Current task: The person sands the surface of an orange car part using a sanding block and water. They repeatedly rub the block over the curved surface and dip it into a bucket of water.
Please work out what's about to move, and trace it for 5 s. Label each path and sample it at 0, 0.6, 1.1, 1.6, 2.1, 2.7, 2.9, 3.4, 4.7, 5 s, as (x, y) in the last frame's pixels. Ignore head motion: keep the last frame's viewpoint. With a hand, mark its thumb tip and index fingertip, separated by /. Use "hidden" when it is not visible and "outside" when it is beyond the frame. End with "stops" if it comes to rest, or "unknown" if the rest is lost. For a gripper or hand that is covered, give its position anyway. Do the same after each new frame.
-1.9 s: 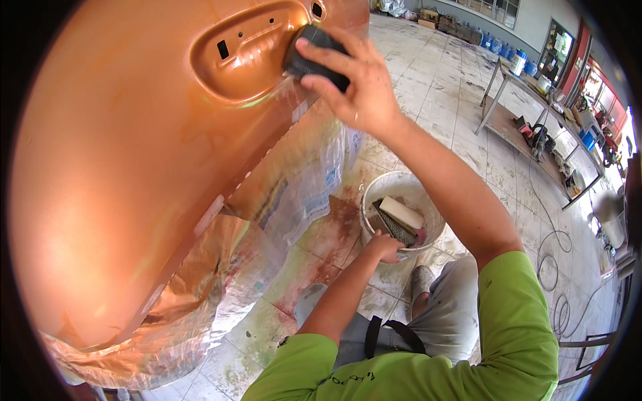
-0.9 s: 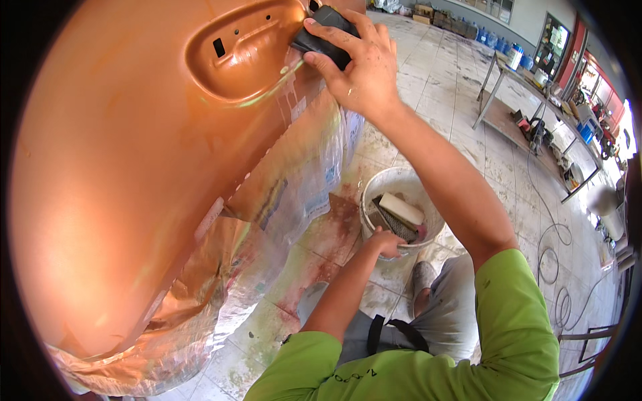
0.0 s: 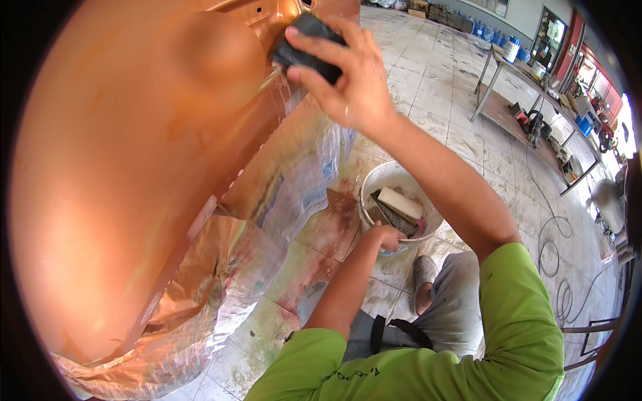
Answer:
black sanding block: (309, 48) (425, 178) (400, 214) (394, 190) outside (399, 213) (401, 210) (345, 46) (335, 40) (290, 80)
left hand: (392, 251)/(406, 242) (392, 212)/(397, 201) (394, 190)/(395, 180) (293, 99)/(264, 47) (256, 120)/(221, 60) (280, 124)/(267, 68) (203, 232)/(168, 187) (365, 231)/(357, 209) (336, 226)/(329, 210) (290, 148)/(302, 82)
right hand: (305, 57)/(303, 23) (418, 191)/(412, 171) (389, 234)/(379, 228) (397, 210)/(382, 207) outside (392, 231)/(381, 229) (396, 228)/(389, 230) (333, 64)/(346, 36) (303, 49)/(320, 28) (274, 69)/(299, 59)

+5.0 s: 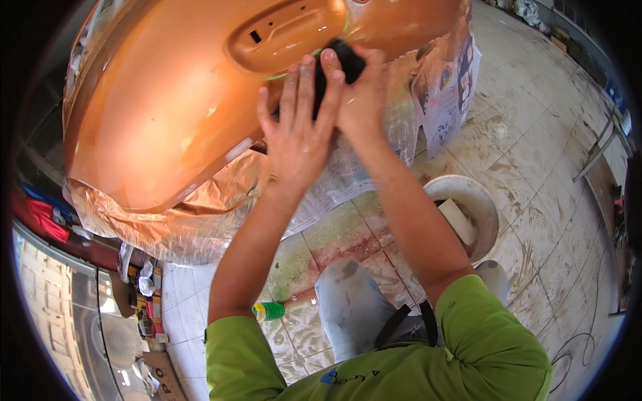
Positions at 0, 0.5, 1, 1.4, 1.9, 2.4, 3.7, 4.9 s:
black sanding block: (337, 68) (226, 141) (242, 123) (359, 46) (380, 36) (381, 36) (232, 137) (299, 88)
left hand: (332, 123)/(334, 72) (225, 166)/(233, 139) (245, 142)/(255, 114) (338, 79)/(361, 51) (355, 57)/(379, 36) (358, 60)/(386, 41) (230, 146)/(261, 135) (276, 97)/(307, 91)
right hand: (321, 57)/(358, 50) (441, 172)/(443, 158) (455, 176)/(464, 184) (457, 177)/(468, 184) (456, 176)/(467, 183) stops

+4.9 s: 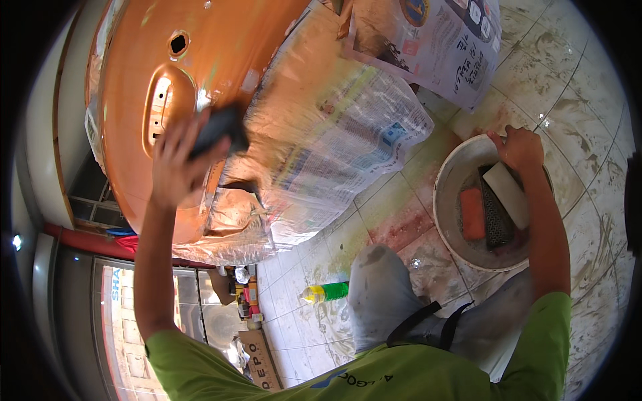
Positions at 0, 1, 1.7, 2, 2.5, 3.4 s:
black sanding block: (220, 131) (196, 197) (173, 231) (224, 86) (190, 174) (199, 189)
left hand: (207, 149)/(224, 133) (198, 199)/(206, 188) (185, 216)/(172, 224) (253, 102)/(228, 83) (214, 176)/(187, 174) (221, 192)/(198, 189)
right hand: (492, 131)/(513, 137) (491, 131)/(512, 135) (502, 131)/(523, 133) (509, 123)/(530, 123) (511, 125)/(518, 109) (488, 194)/(494, 204)

